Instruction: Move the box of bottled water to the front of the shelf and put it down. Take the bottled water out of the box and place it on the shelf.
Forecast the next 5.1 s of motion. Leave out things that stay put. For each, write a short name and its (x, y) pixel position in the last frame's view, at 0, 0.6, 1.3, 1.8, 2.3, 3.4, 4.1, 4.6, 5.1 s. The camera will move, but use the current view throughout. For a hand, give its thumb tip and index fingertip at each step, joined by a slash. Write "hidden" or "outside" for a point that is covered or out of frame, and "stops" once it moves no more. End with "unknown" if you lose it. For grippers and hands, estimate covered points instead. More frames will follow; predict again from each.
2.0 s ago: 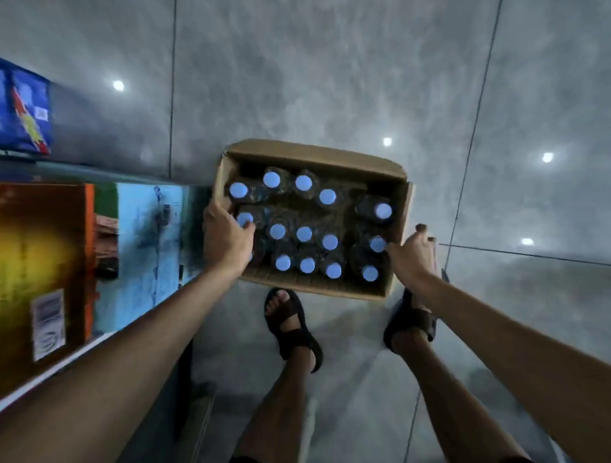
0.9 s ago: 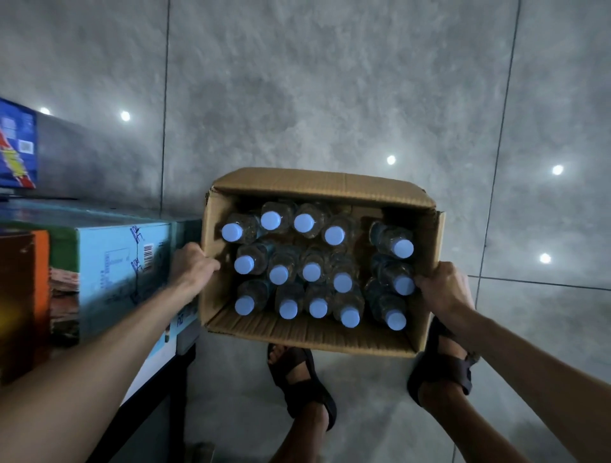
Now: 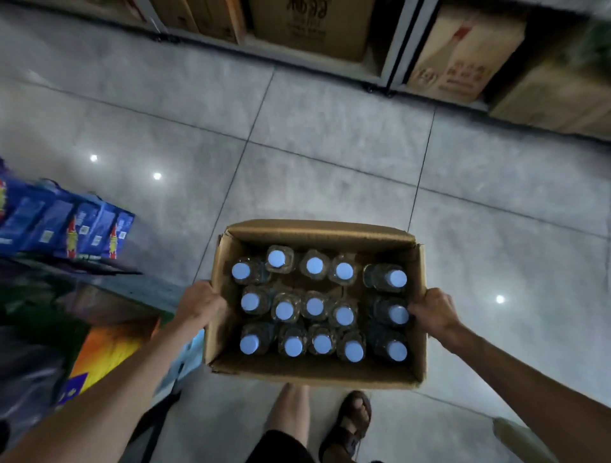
open cardboard box: (316, 305) (271, 124) (204, 43) (198, 59) (204, 68) (203, 53) stops
blue-capped water bottle: (256, 339) (195, 102) (130, 6) (143, 30) (155, 48) (154, 33) (150, 27) outside outside
blue-capped water bottle: (256, 301) (196, 77) outside (149, 21) (161, 40) (160, 25) (155, 15) (155, 15) hidden
blue-capped water bottle: (249, 271) (190, 59) outside (149, 12) (161, 30) (162, 15) (158, 8) (158, 8) hidden
blue-capped water bottle: (285, 307) (232, 103) (167, 20) (171, 42) (180, 57) (181, 46) (175, 37) stops
blue-capped water bottle: (293, 341) (233, 108) (155, 9) (159, 32) (167, 48) (163, 30) (155, 11) stops
left hand: (224, 307)/(219, 305) (171, 106)/(164, 103) (124, 18)/(121, 20) (139, 40)/(134, 32) (154, 50)/(149, 47) (147, 47)/(147, 51) (147, 37)/(149, 40) (131, 24)/(142, 20) outside
right hand: (411, 306)/(417, 310) (357, 96)/(362, 101) (250, 14)/(255, 18) (234, 46)/(238, 50) (231, 58)/(238, 62) (223, 62)/(222, 66) (155, 41)/(161, 41) (147, 10)/(154, 13) outside

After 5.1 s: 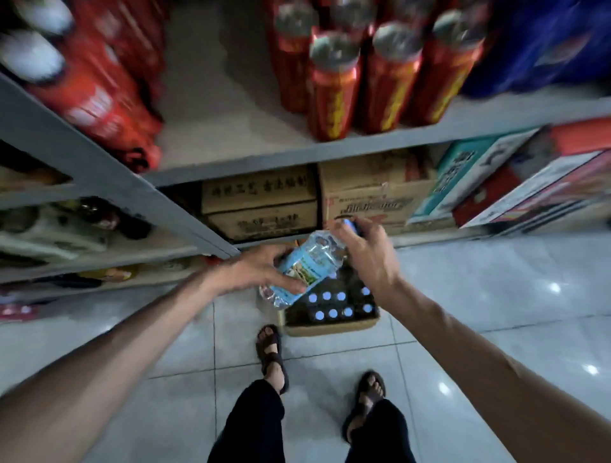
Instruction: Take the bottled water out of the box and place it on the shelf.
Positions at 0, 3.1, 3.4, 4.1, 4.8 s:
blue-capped water bottle: (307, 266) hidden outside stops

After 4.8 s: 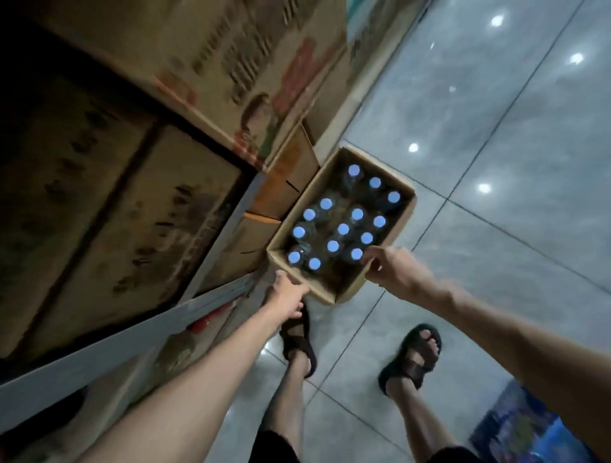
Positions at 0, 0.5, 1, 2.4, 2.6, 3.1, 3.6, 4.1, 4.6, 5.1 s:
blue-capped water bottle: (317, 263) (312, 269) (340, 272) hidden hidden hidden hidden hidden hidden hidden
left hand: (307, 285)/(292, 274) (301, 272)/(288, 260) (332, 306)/(324, 258) unknown
right hand: (369, 273)/(362, 264) (315, 267)/(308, 259) (352, 261)/(355, 249) unknown

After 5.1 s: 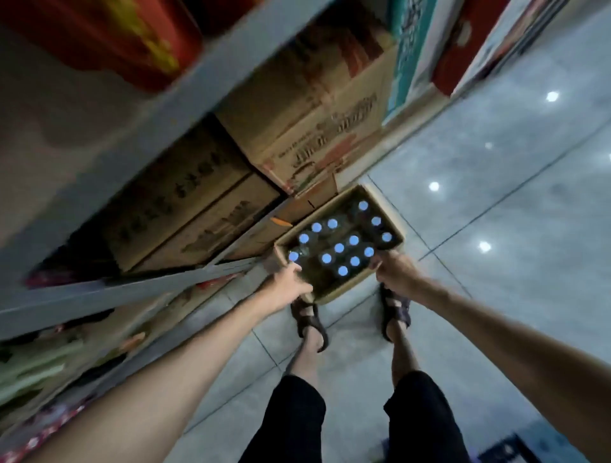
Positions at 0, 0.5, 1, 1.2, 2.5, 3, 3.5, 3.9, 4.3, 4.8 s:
blue-capped water bottle: (297, 255) (297, 255) (304, 255) (306, 263) hidden hidden outside outside outside outside
left hand: (309, 290)/(298, 274) (303, 278)/(290, 262) (291, 274)/(287, 259) (293, 279)/(287, 254) unknown
right hand: (382, 267)/(376, 269) (317, 262)/(309, 255) (295, 259)/(293, 254) (307, 262)/(303, 254) unknown

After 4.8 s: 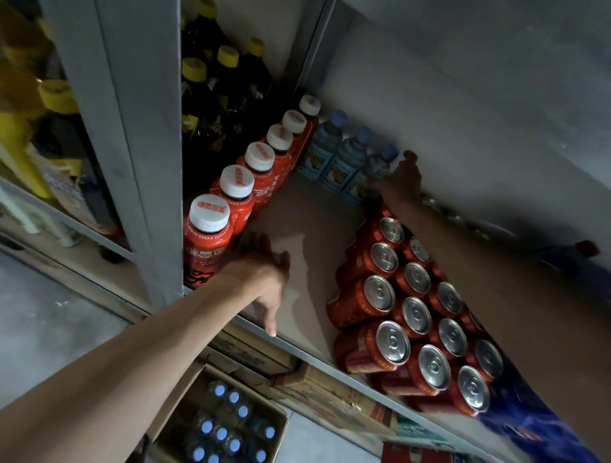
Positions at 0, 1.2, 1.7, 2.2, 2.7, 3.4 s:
blue-capped water bottle: (204, 428) (204, 428) (204, 428) (201, 429) outside outside
left hand: (269, 327)/(288, 246) (205, 444)/(207, 430) (191, 428)/(185, 421) (190, 413)/(186, 397) outside outside
right hand: (363, 181)/(403, 156) outside (196, 441)/(211, 426) (205, 434)/(208, 427) outside outside

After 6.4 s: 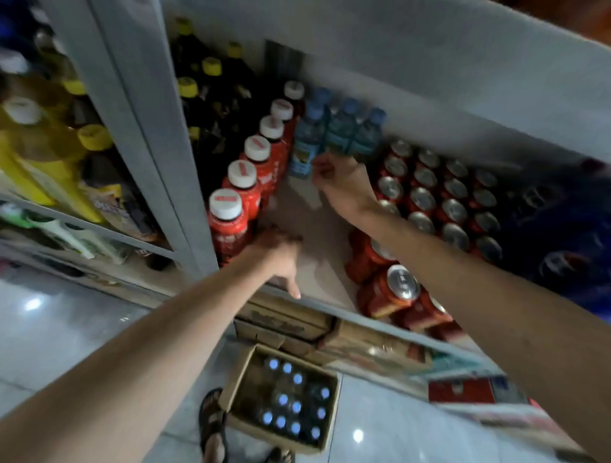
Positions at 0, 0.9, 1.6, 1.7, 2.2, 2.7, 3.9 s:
blue-capped water bottle: (267, 417) (267, 417) (267, 417) (265, 422) (266, 416) (328, 427) (387, 242)
left hand: (293, 290)/(289, 251) (268, 409)/(278, 394) (243, 401)/(251, 372) (243, 401)/(249, 375) (243, 405)/(254, 384) (307, 444)/(312, 414) (370, 298)/(352, 246)
right hand: (317, 171)/(312, 164) (310, 454)/(305, 446) (268, 418)/(271, 412) (268, 419)/(268, 414) (267, 417)/(273, 420) (349, 420)/(347, 430) (384, 234)/(398, 212)

